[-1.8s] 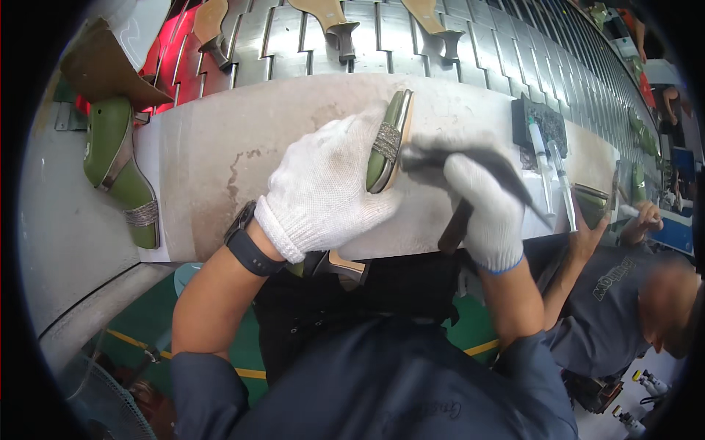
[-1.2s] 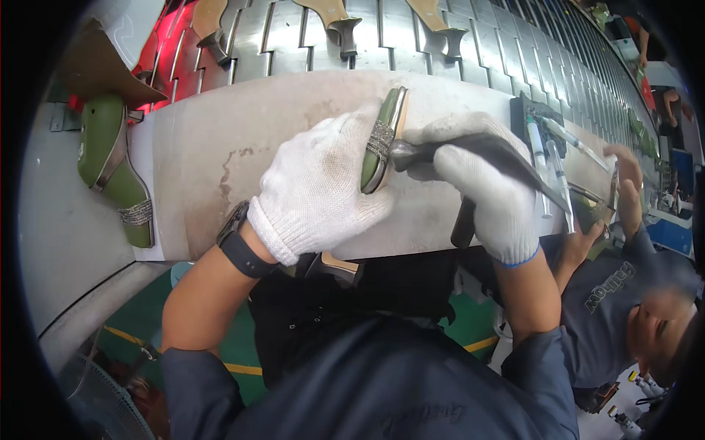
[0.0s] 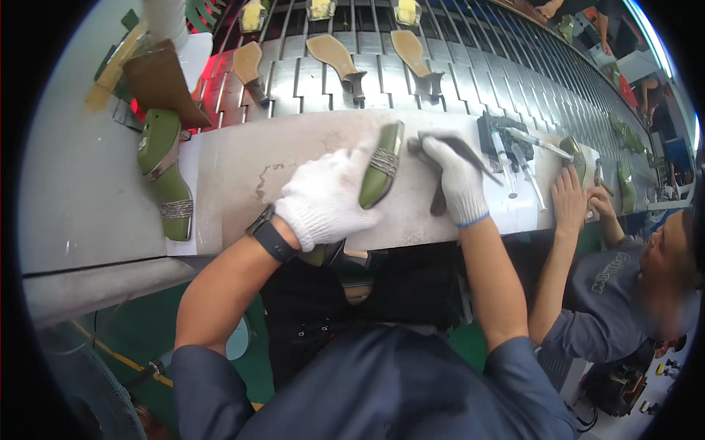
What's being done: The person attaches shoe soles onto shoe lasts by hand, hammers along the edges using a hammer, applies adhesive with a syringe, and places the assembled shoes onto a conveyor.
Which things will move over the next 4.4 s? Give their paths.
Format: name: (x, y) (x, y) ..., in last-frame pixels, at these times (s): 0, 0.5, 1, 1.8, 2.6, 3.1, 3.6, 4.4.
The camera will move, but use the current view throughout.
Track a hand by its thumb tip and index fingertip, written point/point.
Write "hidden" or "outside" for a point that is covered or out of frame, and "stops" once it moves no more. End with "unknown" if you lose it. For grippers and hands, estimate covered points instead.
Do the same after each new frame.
green last with silver heeled sandal: (377, 174) (360, 164) (370, 226) (313, 201) (311, 198) (311, 198) (313, 198) (317, 201)
black cobbler's hammer: (452, 152) (508, 213) (504, 205) (421, 270) (409, 262) (422, 300) (406, 214) (377, 145)
left hand: (371, 210)/(373, 134) (404, 192)/(384, 88) (399, 226)/(413, 151) (357, 239)/(331, 215) (347, 243)/(340, 224) (364, 241)/(339, 217) (352, 242)/(343, 238) (357, 250)/(354, 243)
right hand: (432, 141)/(423, 136) (474, 213)/(464, 159) (434, 235)/(437, 171) (388, 272)/(384, 249) (369, 263)/(361, 242) (382, 305)/(375, 284) (366, 227)/(364, 205) (348, 171)/(342, 161)

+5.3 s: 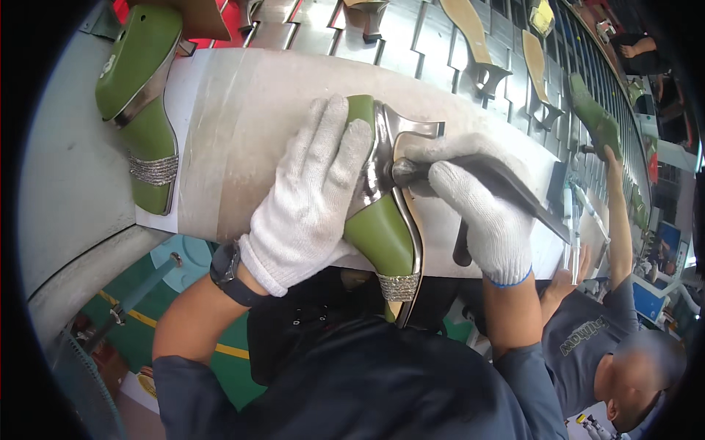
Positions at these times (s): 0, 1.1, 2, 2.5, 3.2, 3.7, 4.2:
green last with silver heeled sandal: (377, 198) (372, 194) (343, 181) (502, 42) (429, 2) stops
black cobbler's hammer: (483, 176) (486, 208) (473, 199) stops
tan sole with heel: (538, 77) (538, 77) (538, 77) (512, 50) (469, 16) (501, 14) outside
left hand: (364, 218)/(364, 114) (374, 216)/(442, 185) (366, 194)/(410, 123) (348, 212)/(346, 179) (355, 215)/(356, 186) (315, 205)/(311, 180) (320, 233)/(315, 213)
right hand: (432, 168)/(422, 147) (461, 198)/(438, 200) (441, 286)/(493, 253) (516, 78)/(493, 63) (471, 40)/(479, 17) (508, 15)/(510, 20) outside

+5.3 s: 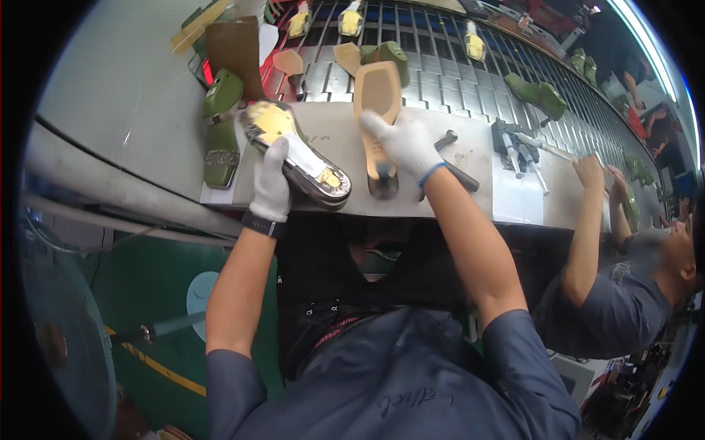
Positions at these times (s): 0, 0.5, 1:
tan sole with heel: (378, 121) (363, 129) (367, 125)
lasted upper with yellow and white bottom: (295, 154) (312, 169) (305, 185)
left hand: (276, 135)/(287, 127) (278, 152)/(298, 141) (283, 162)/(296, 146)
right hand: (372, 99)/(368, 115) (380, 141)/(376, 162) (383, 165)/(394, 157)

